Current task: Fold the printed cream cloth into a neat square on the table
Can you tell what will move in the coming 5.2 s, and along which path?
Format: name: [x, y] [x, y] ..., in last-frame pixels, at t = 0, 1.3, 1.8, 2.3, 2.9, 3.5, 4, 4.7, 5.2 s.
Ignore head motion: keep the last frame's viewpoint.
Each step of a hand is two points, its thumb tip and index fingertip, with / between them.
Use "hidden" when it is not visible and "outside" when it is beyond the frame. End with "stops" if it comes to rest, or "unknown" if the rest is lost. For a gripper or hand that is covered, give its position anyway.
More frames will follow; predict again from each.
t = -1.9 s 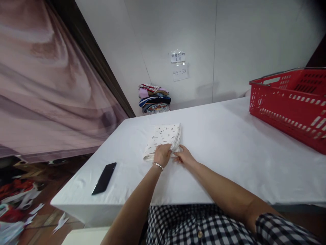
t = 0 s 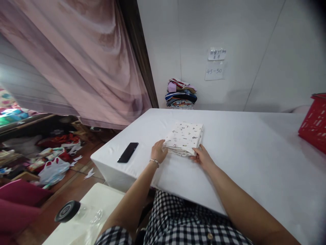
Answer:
left hand: [167, 148]/[167, 141] [165, 143]/[165, 139] [164, 146]/[164, 140] [180, 155]/[180, 153] [187, 153]/[188, 152] [185, 160]/[186, 154] [185, 163]/[188, 158] [162, 145]/[162, 141] [159, 152]/[161, 146]
right hand: [193, 148]/[197, 143] [192, 149]/[195, 144] [191, 149]/[194, 144] [190, 149]/[192, 144] [191, 149]/[193, 144] [191, 149]/[194, 144] [190, 151]/[194, 144] [190, 151]/[195, 144] [191, 157]/[198, 147]

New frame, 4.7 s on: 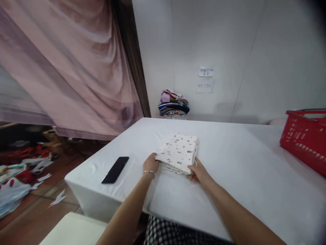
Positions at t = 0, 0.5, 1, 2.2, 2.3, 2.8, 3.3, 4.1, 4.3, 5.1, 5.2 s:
printed cream cloth: [179, 152] [177, 155] [178, 156] [179, 160] [180, 161] [177, 160] [178, 161] [185, 141] [188, 144] [196, 152] [197, 153]
left hand: [157, 160]/[157, 155] [154, 168]/[156, 161] [171, 160]/[169, 153] [179, 145]/[176, 140] [179, 143]/[175, 139] [170, 142]/[166, 140] [163, 152]/[159, 153] [171, 155]/[171, 147] [170, 155]/[173, 150] [187, 163]/[188, 161] [187, 162]/[188, 161]
right hand: [189, 166]/[193, 157] [190, 173]/[196, 161] [190, 174]/[189, 167] [182, 148]/[187, 142] [182, 148]/[187, 142] [186, 140]/[187, 142] [190, 145]/[190, 142] [202, 143]/[202, 145] [206, 148]/[207, 151] [200, 165]/[198, 164] [200, 164]/[198, 163]

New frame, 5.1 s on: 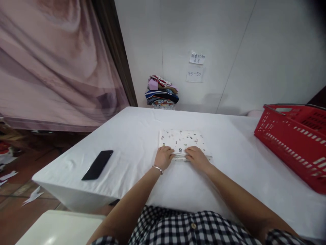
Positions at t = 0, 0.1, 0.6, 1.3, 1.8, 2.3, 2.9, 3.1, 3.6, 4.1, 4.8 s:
left hand: [174, 155]/[175, 152] [173, 154]/[175, 152] [173, 153]/[174, 152] [174, 157]/[174, 154] [174, 153]/[173, 155] [173, 151]/[173, 154] [172, 156]/[173, 156] [172, 156]/[173, 157] [173, 159]/[172, 158] [172, 161]/[173, 156] [158, 154]/[158, 152]

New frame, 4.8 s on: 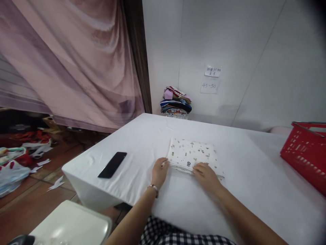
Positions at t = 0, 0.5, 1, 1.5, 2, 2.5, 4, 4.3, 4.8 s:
printed cream cloth: [194, 157] [193, 156] [194, 158] [193, 158] [192, 158] [193, 159] [184, 158] stops
left hand: [168, 162]/[168, 160] [169, 156]/[168, 161] unknown
right hand: [196, 170]/[192, 170] [182, 170]/[180, 162] [174, 166]/[172, 158] [173, 160]/[172, 159] [171, 157]/[170, 160] [170, 159]/[171, 162] [199, 173]/[195, 168] [207, 181]/[202, 174] [187, 184]/[183, 169]

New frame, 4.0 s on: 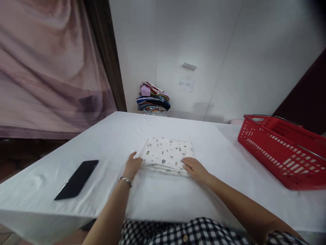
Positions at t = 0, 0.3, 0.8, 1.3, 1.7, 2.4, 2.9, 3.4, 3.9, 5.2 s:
left hand: [143, 159]/[138, 153] [141, 161]/[138, 152] [140, 164]/[140, 155] [141, 164]/[141, 157] [141, 164]/[142, 157] [140, 165]/[142, 158] [150, 157]/[151, 149] [156, 156]/[153, 150] [160, 155]/[156, 148] unknown
right hand: [184, 167]/[180, 163] [191, 172]/[186, 167] [173, 180]/[168, 166] [167, 174]/[163, 170] [163, 171]/[161, 173] [180, 176]/[176, 178] [182, 177]/[176, 177] [177, 163]/[173, 159] [178, 151]/[179, 145] [190, 143]/[193, 143]

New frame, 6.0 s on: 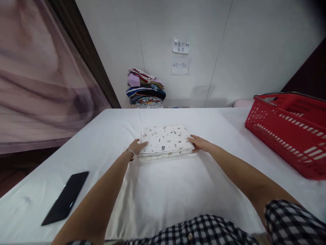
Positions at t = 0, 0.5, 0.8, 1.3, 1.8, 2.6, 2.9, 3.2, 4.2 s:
left hand: [148, 143]/[139, 140] [147, 150]/[137, 148] [146, 149]/[138, 149] [146, 149]/[138, 149] [146, 149]/[138, 149] [146, 152]/[139, 149] [147, 154]/[139, 150] [145, 154]/[139, 151] [164, 155]/[166, 153]
right hand: [187, 138]/[191, 136] [194, 144]/[191, 145] [189, 151]/[192, 144] [188, 151]/[190, 140] [190, 148]/[192, 140] [195, 152]/[191, 145] [195, 153]/[191, 146] [196, 155]/[191, 148] [179, 152]/[176, 151]

